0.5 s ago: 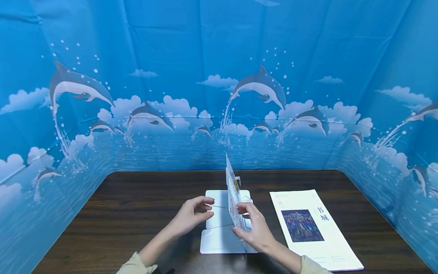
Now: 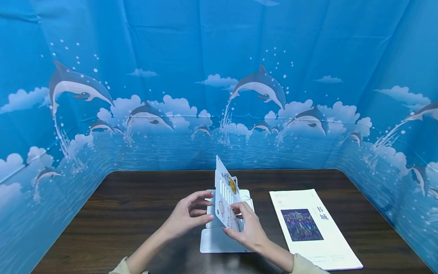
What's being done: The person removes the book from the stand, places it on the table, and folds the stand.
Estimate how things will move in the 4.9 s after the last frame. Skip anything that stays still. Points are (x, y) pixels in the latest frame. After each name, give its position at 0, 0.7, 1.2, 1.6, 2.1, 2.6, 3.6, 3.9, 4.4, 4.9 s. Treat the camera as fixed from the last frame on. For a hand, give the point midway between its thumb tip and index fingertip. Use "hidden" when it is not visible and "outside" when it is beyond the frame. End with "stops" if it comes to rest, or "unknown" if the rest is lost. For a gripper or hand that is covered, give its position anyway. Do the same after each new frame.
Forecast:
white folding book stand with space cartoons: (227, 208) (223, 207) (220, 210) (217, 213) (217, 217) stops
left hand: (208, 204) (200, 209) (191, 215) (182, 222) (176, 233) (174, 239) stops
right hand: (221, 217) (214, 221) (215, 226) (216, 233) (216, 237) (215, 238) (237, 214) (245, 220) (243, 227) (242, 229)

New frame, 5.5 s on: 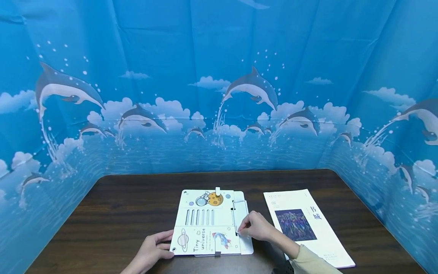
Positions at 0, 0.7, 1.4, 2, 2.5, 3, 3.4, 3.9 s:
right hand: (234, 233) (227, 235) (216, 248) (212, 249) (212, 248) (217, 205) (217, 193) (214, 192)

